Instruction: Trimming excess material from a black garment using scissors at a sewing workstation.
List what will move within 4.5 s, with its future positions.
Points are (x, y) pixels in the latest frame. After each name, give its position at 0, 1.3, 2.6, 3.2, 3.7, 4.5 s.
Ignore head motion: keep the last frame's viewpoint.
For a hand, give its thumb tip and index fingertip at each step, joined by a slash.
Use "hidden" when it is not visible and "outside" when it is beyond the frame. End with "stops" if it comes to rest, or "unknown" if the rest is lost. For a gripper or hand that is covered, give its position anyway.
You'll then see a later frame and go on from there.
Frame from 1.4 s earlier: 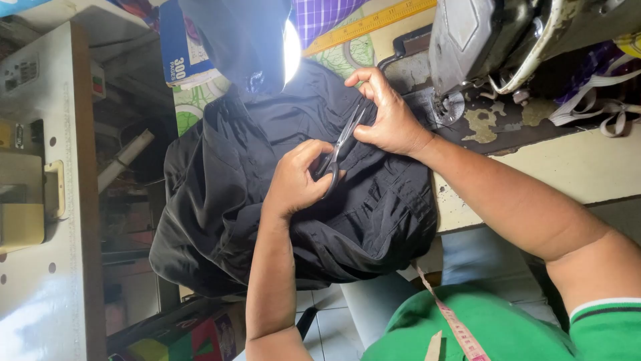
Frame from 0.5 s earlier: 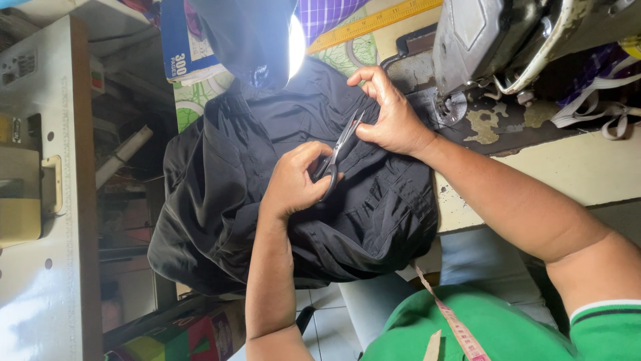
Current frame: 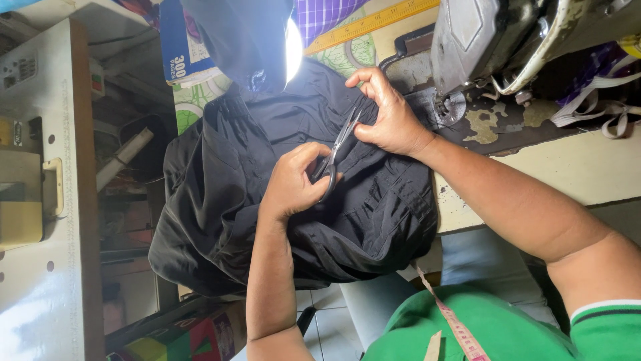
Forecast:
left hand: (336, 175)/(331, 160) (334, 179)/(329, 165) (323, 173)/(322, 158) (316, 178)/(320, 165) (317, 176)/(319, 162) (323, 176)/(322, 162)
right hand: (358, 124)/(351, 89) (358, 125)/(349, 90) (357, 107)/(355, 85) stops

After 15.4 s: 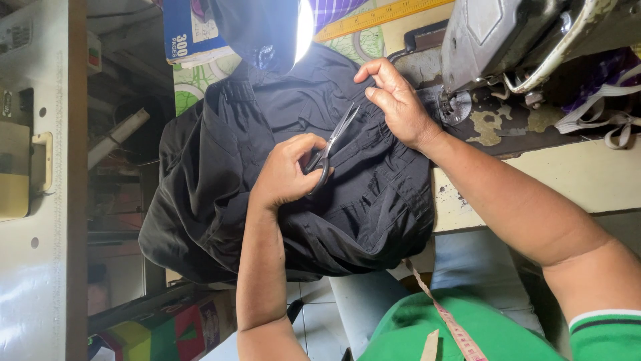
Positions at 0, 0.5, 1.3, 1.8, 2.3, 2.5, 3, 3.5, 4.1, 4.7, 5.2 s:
left hand: (326, 170)/(326, 157) (324, 168)/(327, 152) (319, 172)/(326, 158) (318, 176)/(325, 160) (318, 174)/(324, 157) (319, 173)/(324, 158) (318, 170)/(324, 156) (325, 169)/(324, 148) stops
right hand: (369, 91)/(360, 82) (371, 90)/(360, 81) (368, 90)/(357, 82) (369, 90)/(358, 82) (369, 90)/(358, 81) (366, 98)/(362, 74) (360, 109)/(359, 76) (353, 117)/(352, 100) (357, 122)/(356, 104) (353, 117)/(360, 104) (351, 112)/(357, 100)

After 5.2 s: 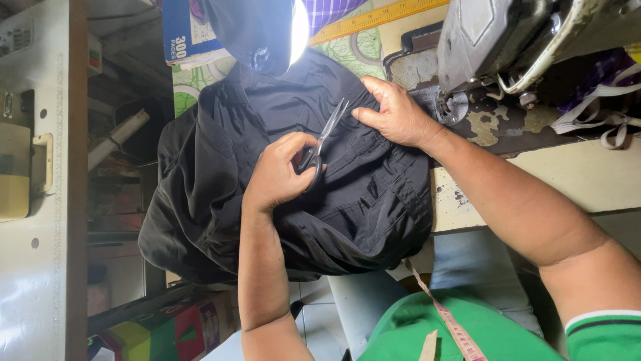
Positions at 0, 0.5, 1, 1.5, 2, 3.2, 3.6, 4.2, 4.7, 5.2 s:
black-handled scissors: (320, 140) (322, 142) (323, 143) (324, 146) (325, 145) (329, 145) (330, 144) (331, 145) (335, 144) (337, 141)
left hand: (323, 166)/(319, 144) (319, 168)/(321, 144) (316, 170)/(320, 144) (318, 173)/(320, 146) (319, 175)/(321, 149) (322, 171)/(326, 144) (324, 171)/(326, 145) (325, 173)/(329, 145) (328, 171)/(333, 142) (336, 167)/(337, 140)
right hand: (348, 113)/(354, 102) (357, 107)/(359, 101) (362, 99)/(361, 100) (363, 102)/(364, 100) (363, 100)/(363, 101) (363, 85)/(366, 95) (362, 87)/(365, 96) (358, 90)/(360, 100) (368, 80)/(366, 93) (373, 84)/(369, 93)

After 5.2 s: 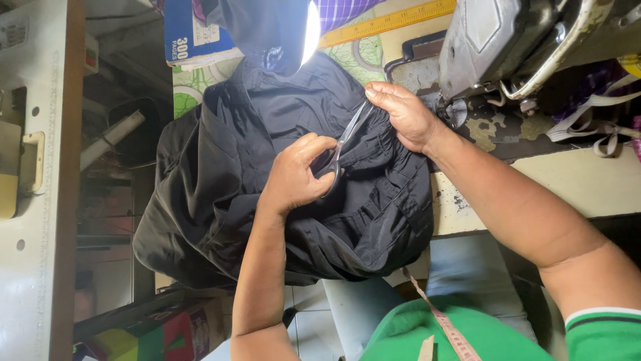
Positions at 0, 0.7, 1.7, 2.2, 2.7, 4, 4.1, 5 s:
black-handled scissors: (340, 144) (334, 126) (339, 147) (339, 148) (339, 146) (341, 145) stops
left hand: (338, 170)/(339, 143) (343, 150)/(331, 125) (341, 172)/(344, 129) (342, 173)/(343, 130) (344, 172)/(344, 130) (356, 169)/(348, 121) stops
right hand: (375, 90)/(370, 98) (359, 124)/(359, 105) (360, 109)/(361, 93) (360, 109)/(363, 90) (361, 110)/(364, 90) (357, 113)/(361, 84) stops

